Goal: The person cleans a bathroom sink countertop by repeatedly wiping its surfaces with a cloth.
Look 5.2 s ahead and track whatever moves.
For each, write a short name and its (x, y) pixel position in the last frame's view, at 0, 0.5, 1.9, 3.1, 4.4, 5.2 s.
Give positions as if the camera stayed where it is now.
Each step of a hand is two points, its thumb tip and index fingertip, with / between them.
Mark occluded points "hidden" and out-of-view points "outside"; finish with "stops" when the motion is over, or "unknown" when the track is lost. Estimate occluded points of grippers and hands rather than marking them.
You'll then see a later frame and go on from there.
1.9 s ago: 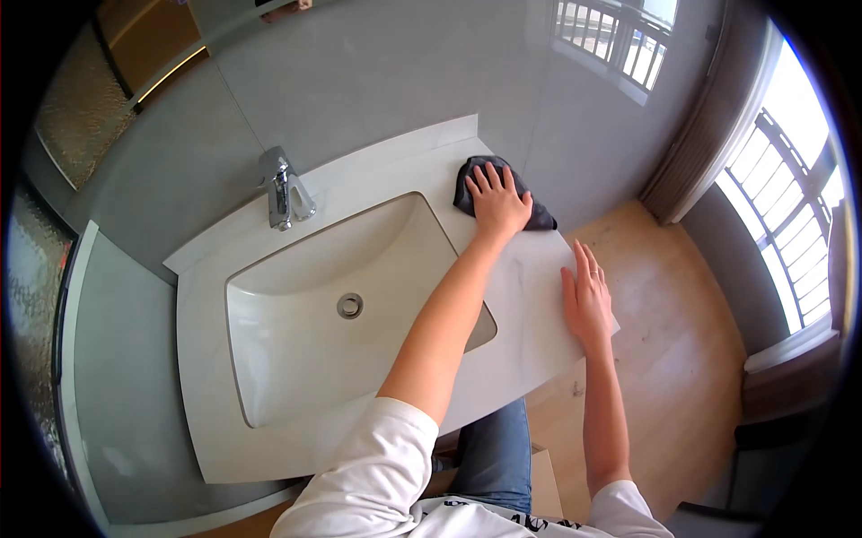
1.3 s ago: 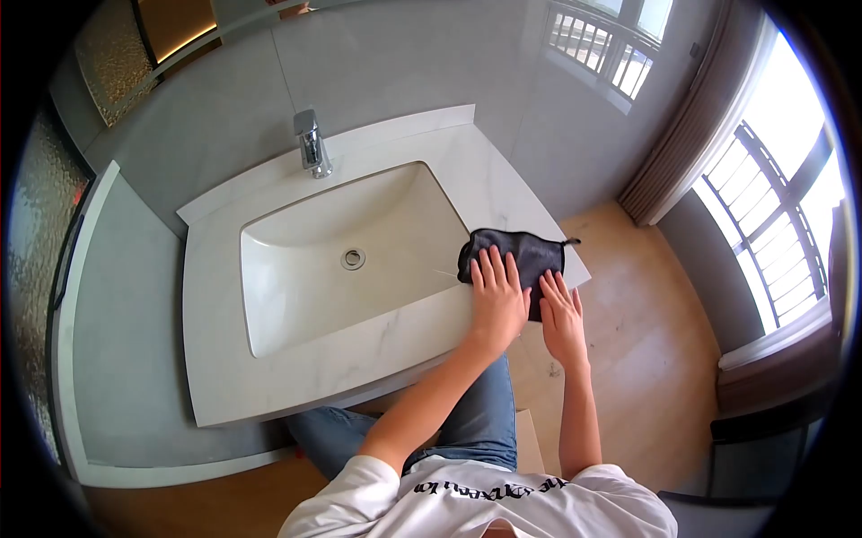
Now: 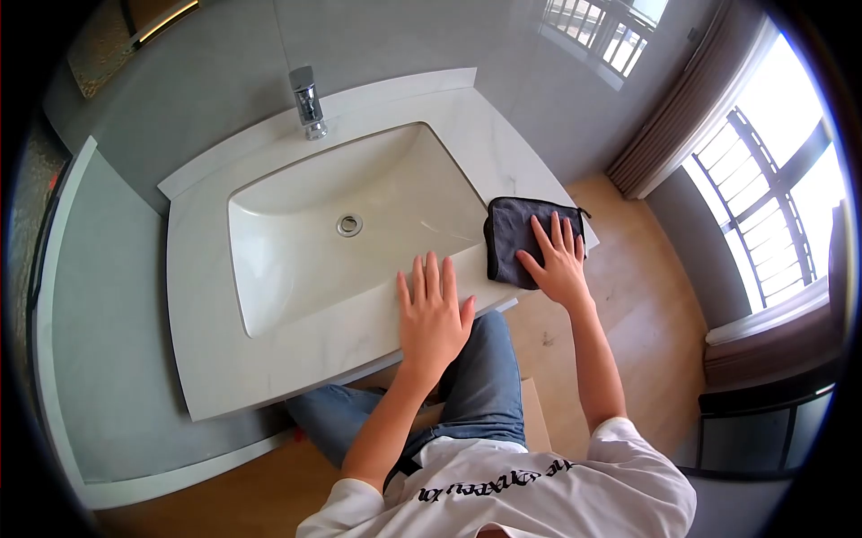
dark gray cleaning cloth: (533, 241) (508, 155) (522, 209) (377, 322) (434, 305) (495, 271)
left hand: (468, 298)/(446, 259) (466, 295)/(447, 257) (465, 296)/(447, 258) (306, 324)/(304, 316) (313, 321)/(305, 312) (296, 325)/(281, 307)
right hand: (520, 255)/(535, 220) (481, 149)/(513, 130) (491, 209)/(506, 177) (342, 340)/(343, 300) (397, 331)/(397, 283) (463, 274)/(472, 236)

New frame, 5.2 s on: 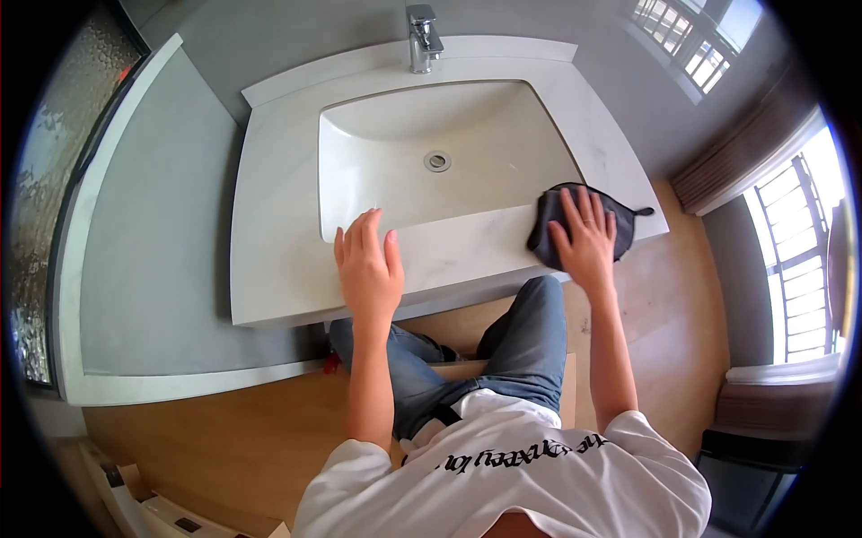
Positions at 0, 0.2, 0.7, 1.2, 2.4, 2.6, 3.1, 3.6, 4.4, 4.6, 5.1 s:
dark gray cleaning cloth: (582, 227) (493, 248) (471, 256) (476, 253) (314, 271) (359, 279) (306, 212) (287, 234) (298, 115) (295, 150) (288, 246)
left hand: (387, 234)/(375, 213) (399, 237)/(384, 215) (411, 245)/(403, 224) (513, 262)/(489, 219) (358, 274)/(317, 251) (411, 292)/(374, 252) (341, 211)/(315, 171) (313, 242)/(268, 233) (324, 108)/(291, 100) (319, 155)/(289, 132) (317, 251)/(286, 220)
right hand: (552, 224)/(567, 191) (451, 258)/(459, 212) (450, 253)/(447, 213) (543, 192)/(546, 171) (570, 184)/(586, 166) (561, 193)/(572, 167) (459, 231)/(465, 201) stops

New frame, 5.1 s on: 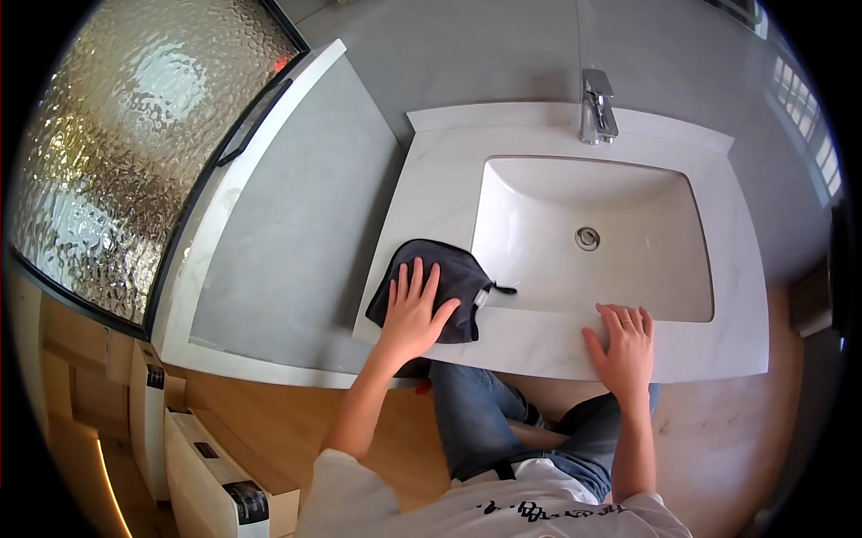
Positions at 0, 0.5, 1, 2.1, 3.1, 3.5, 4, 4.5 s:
dark gray cleaning cloth: (430, 291) (449, 163) (437, 161) (450, 204) (426, 290) (413, 309) (433, 316) (587, 348)
left hand: (455, 305)/(433, 264) (472, 163)/(451, 142) (448, 163)/(431, 146) (474, 206)/(458, 178) (444, 305)/(432, 263) (434, 320)/(413, 284) (451, 327)/(420, 296) (605, 364)/(595, 319)
right hand: (592, 330)/(604, 309) (591, 329)/(604, 307) (592, 328)/(605, 309) (593, 329)/(603, 310) (592, 330)/(601, 311) (591, 329)/(602, 309) (594, 330)/(606, 308) (619, 344)/(618, 325)

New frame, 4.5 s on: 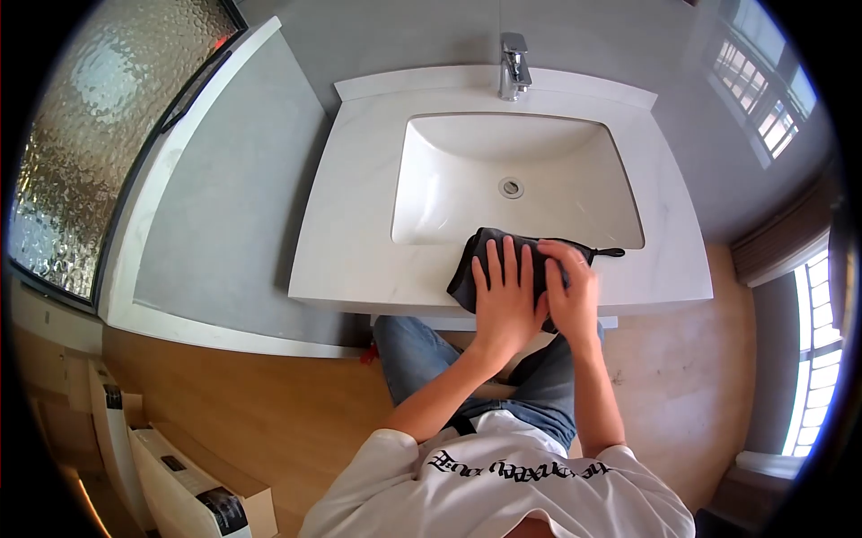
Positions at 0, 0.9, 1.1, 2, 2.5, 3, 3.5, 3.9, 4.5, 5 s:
dark gray cleaning cloth: (519, 274) (588, 265) (585, 263) (665, 269) (628, 139) (664, 259) (649, 173) (635, 124) (683, 250) (662, 190)
left hand: (541, 292)/(523, 247) (457, 271)/(455, 243) (457, 271)/(459, 242) (516, 278)/(511, 242) (515, 279)/(510, 245) (567, 275)/(563, 241) (570, 280)/(571, 240) stops
right hand: (550, 265)/(546, 247) (592, 243)/(602, 246) (574, 244)/(587, 244) (655, 260)/(679, 240) (611, 126)/(633, 118) (647, 260)/(663, 229) (634, 162)/(661, 148) (624, 111)/(650, 113) (674, 246)/(699, 231) (650, 186)/(665, 164)

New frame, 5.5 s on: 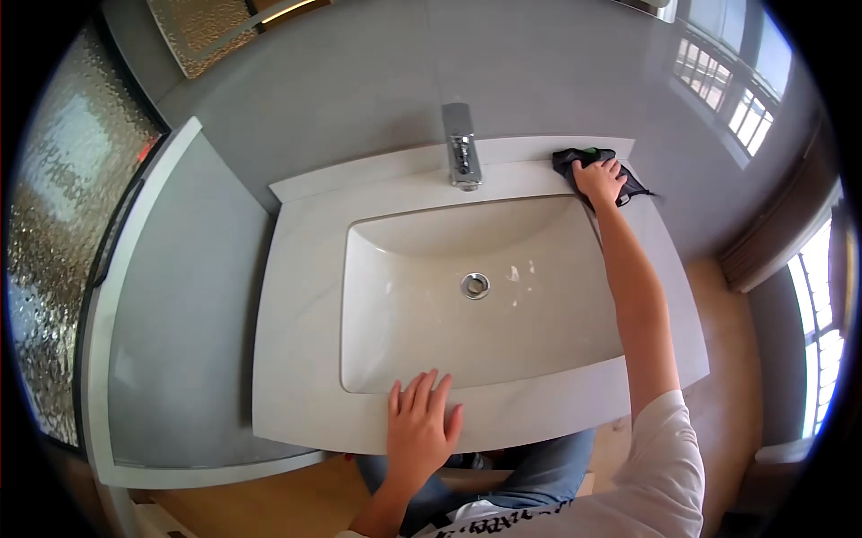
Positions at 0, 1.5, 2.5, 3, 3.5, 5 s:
dark gray cleaning cloth: (595, 176) (549, 184) (436, 209) (323, 233) (382, 214) (287, 323)
left hand: (456, 411)/(440, 378) (456, 406)/(449, 383) (337, 408)/(317, 389) (339, 408)/(327, 390) (340, 410)/(328, 393) (332, 422)/(322, 408)
right hand: (576, 162)/(605, 160) (528, 173)/(563, 159) (414, 200)/(427, 181) (303, 240)/(299, 235) (354, 215)/(371, 184) (278, 348)/(260, 324)

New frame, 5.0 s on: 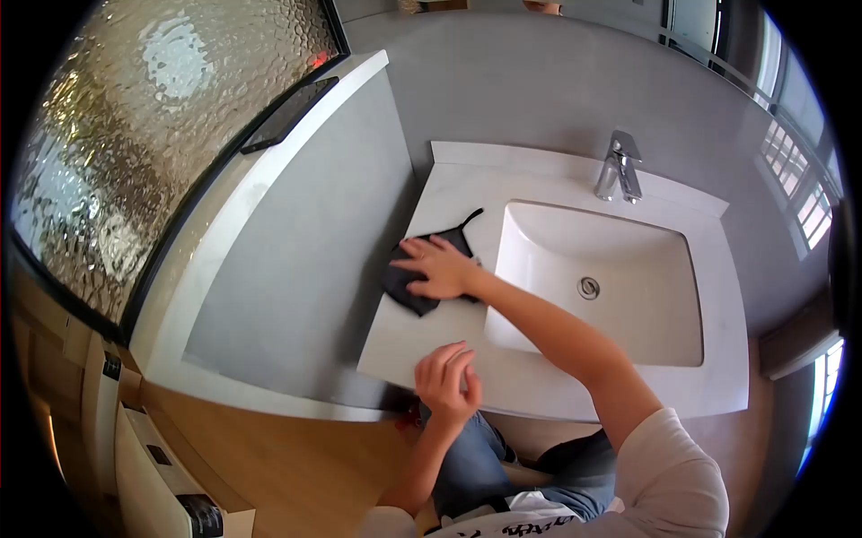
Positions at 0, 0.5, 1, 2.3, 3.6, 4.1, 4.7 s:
dark gray cleaning cloth: (428, 269) (466, 284) (467, 196) (479, 207) (487, 213) (395, 325) (559, 390)
left hand: (471, 368)/(469, 351) (466, 366)/(466, 347) (467, 375)/(475, 364) (429, 343)/(422, 323) (439, 377)/(423, 355) (424, 390)/(402, 365) (468, 393)/(463, 374)
right hand: (412, 290)/(396, 263) (446, 299)/(446, 256) (442, 195)/(457, 171) (458, 202)/(473, 178) (470, 207)/(488, 184) (376, 347)/(369, 309) (548, 421)/(544, 372)

